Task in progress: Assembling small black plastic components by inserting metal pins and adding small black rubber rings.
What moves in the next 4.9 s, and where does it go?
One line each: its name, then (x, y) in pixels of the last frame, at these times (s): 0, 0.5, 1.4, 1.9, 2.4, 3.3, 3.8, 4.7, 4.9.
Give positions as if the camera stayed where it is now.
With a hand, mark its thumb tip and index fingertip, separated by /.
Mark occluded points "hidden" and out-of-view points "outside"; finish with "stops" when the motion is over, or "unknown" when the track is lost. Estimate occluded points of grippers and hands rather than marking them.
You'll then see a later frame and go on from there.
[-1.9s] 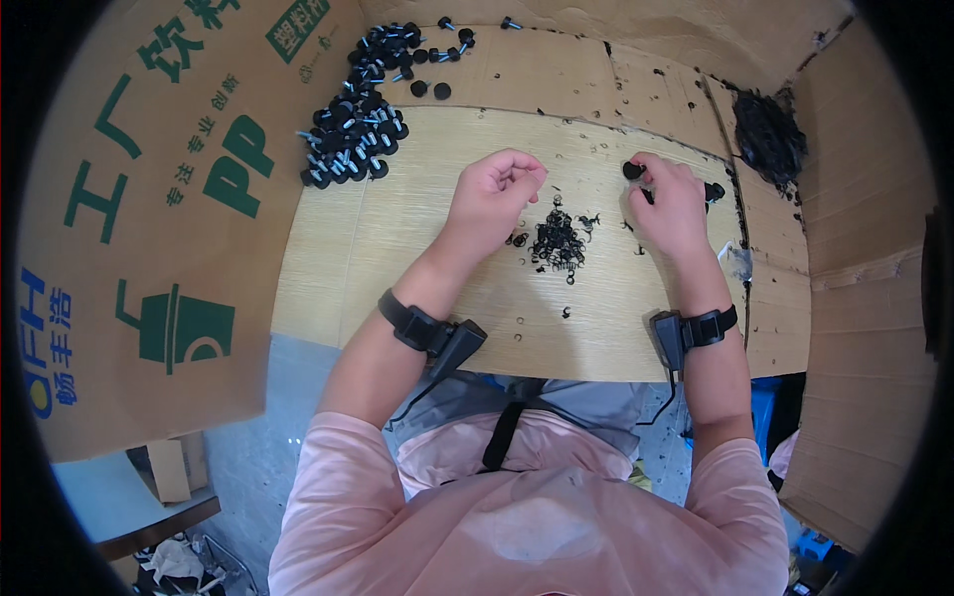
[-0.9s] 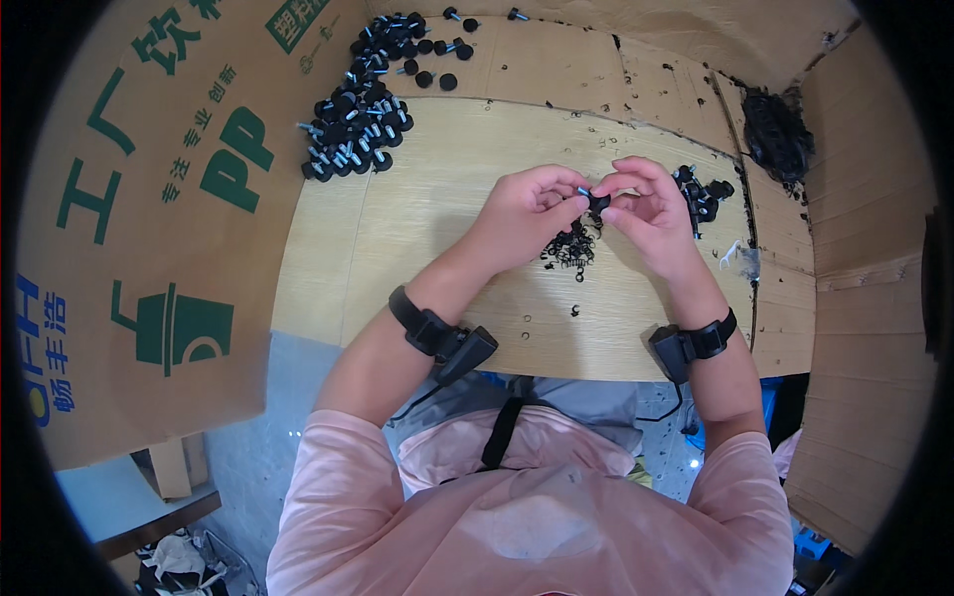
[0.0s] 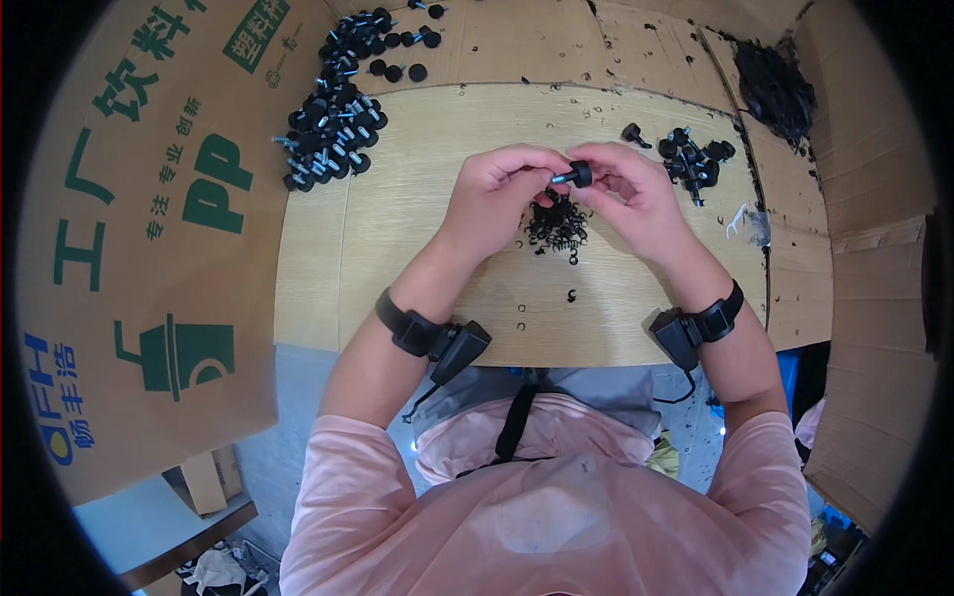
left hand: (551, 171)/(564, 162) (558, 176)/(569, 168) (552, 171)/(560, 159) (552, 177)/(558, 167) (554, 184)/(553, 171) (553, 165)/(560, 152) (564, 176)/(567, 163) (561, 173)/(568, 163) (541, 149)/(548, 146)
right hand: (580, 189)/(575, 157) (586, 189)/(577, 158) (580, 190)/(580, 158) (581, 192)/(579, 165) (575, 197)/(572, 163) (583, 185)/(576, 153) (578, 189)/(574, 158) (596, 175)/(581, 165) (574, 195)/(571, 172)

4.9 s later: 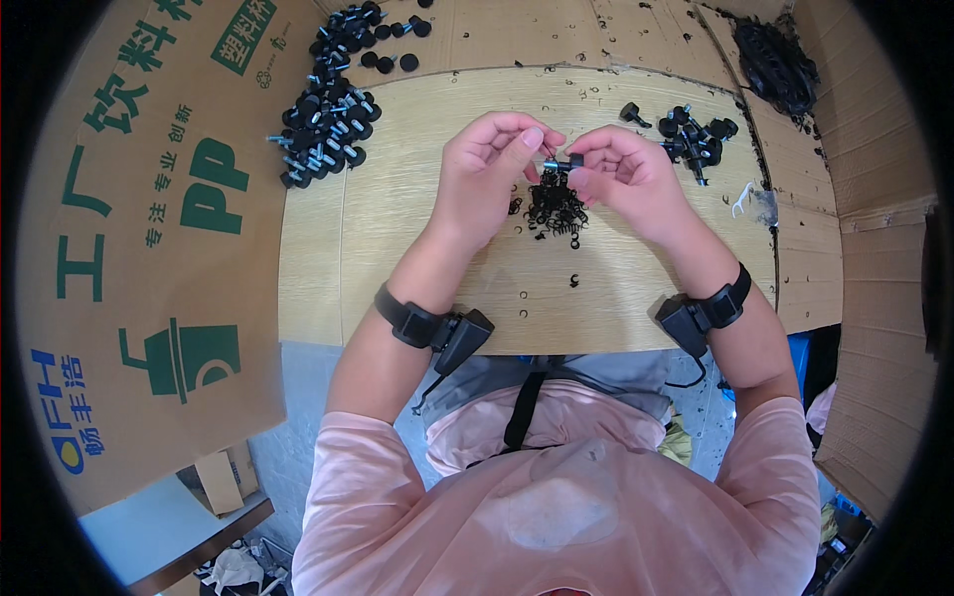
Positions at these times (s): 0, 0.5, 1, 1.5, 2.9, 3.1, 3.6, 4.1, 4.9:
black knob with metal threaded pin: (571, 164) (582, 141) (718, 93) (689, 80) (591, 204) (609, 148) (599, 142) (541, 190) hidden
left hand: (536, 132)/(544, 129) (494, 114)/(506, 110) (345, 103)/(353, 98) (393, 100)/(400, 93) (447, 117)/(453, 124) (533, 150)/(541, 151) (568, 165)/(566, 152) (541, 169)/(529, 187) (493, 116)/(497, 116)
right hand: (574, 178)/(570, 155) (581, 158)/(579, 130) (731, 91)/(715, 76) (701, 86)/(695, 69) (591, 203)/(582, 173) (608, 152)/(602, 133) (597, 162)/(600, 128) (596, 170)/(591, 135) (658, 126)/(645, 100)

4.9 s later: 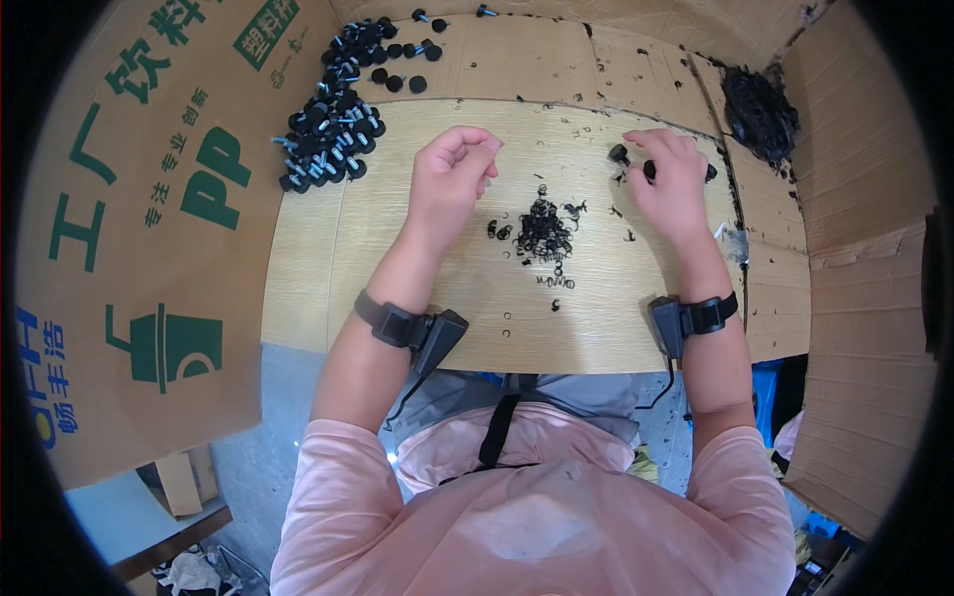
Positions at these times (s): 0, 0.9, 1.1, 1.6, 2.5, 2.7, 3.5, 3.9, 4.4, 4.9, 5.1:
black knob with metal threaded pin: (619, 153) (573, 180) (570, 180) (562, 190) (572, 182) (575, 185) (585, 179) (577, 185) (570, 188) (562, 191) (570, 185)
left hand: (495, 146)/(498, 145) (551, 202)/(555, 184) (552, 197)/(555, 179) (538, 186)/(547, 179) (542, 189)/(548, 179) (542, 188)/(548, 178) (547, 198)/(562, 184) (543, 185)/(555, 194) (539, 189)/(551, 196) (543, 201)/(548, 196) (544, 193)/(552, 190)
right hand: (643, 167)/(633, 142) (586, 186)/(571, 160) (581, 193)/(571, 164) (573, 205)/(566, 179) (578, 195)/(575, 165) (586, 188)/(578, 164) (591, 193)/(586, 163) (589, 206)/(577, 183) (586, 207)/(572, 190) (582, 210)/(566, 195) (581, 207)/(572, 189)

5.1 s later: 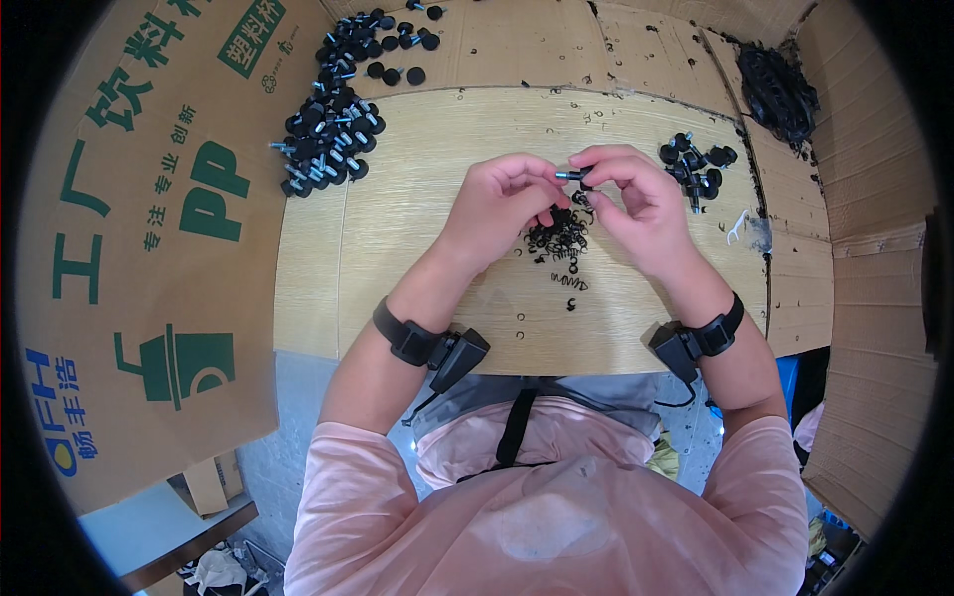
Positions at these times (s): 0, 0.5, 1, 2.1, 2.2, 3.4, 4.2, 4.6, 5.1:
black knob with metal threaded pin: (581, 176) (571, 187) (570, 186) (576, 185) (573, 188) (570, 194) (568, 189) (579, 178) (588, 186)
left hand: (553, 186)/(562, 182) (545, 182)/(560, 189) (542, 184)/(559, 184) (549, 183)/(565, 190) (547, 183)/(564, 191) (544, 188)/(561, 195) (553, 195)/(565, 186) (556, 177)/(568, 191) (570, 205)/(571, 198)
right hand: (593, 200)/(583, 182) (585, 207)/(576, 184) (583, 201)/(575, 178) (582, 198)/(579, 166) (581, 202)/(577, 170) (577, 208)/(571, 177) (579, 202)/(574, 173) (583, 196)/(579, 162) (595, 180)/(585, 167)

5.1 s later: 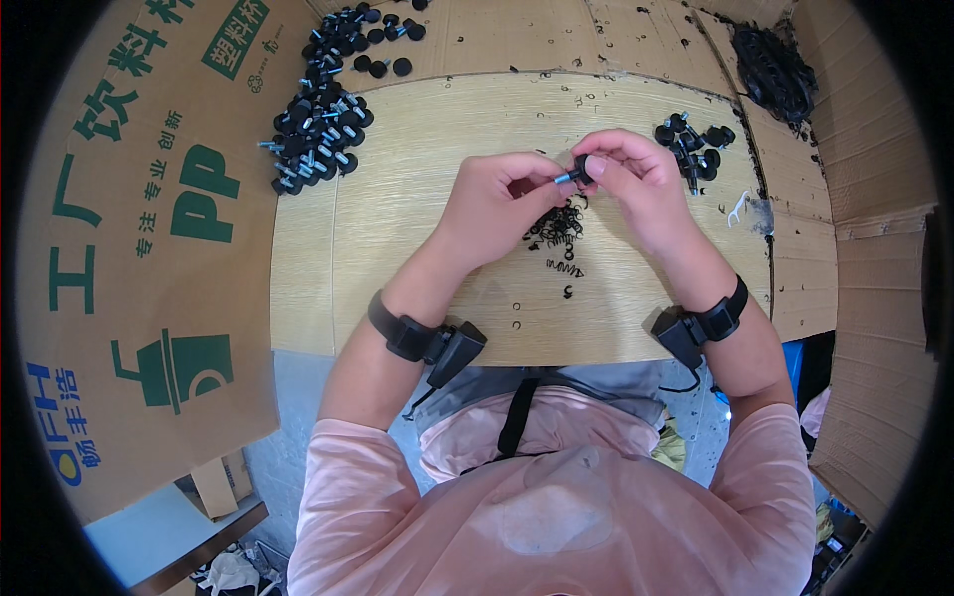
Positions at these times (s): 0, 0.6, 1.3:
black knob with metal threaded pin: (581, 170) (596, 149) (570, 167)
left hand: (564, 190)/(565, 183) (557, 184)/(550, 200) (554, 171)/(555, 170)
right hand: (588, 163)/(577, 150) (606, 138)/(580, 136) (571, 183)/(563, 156)

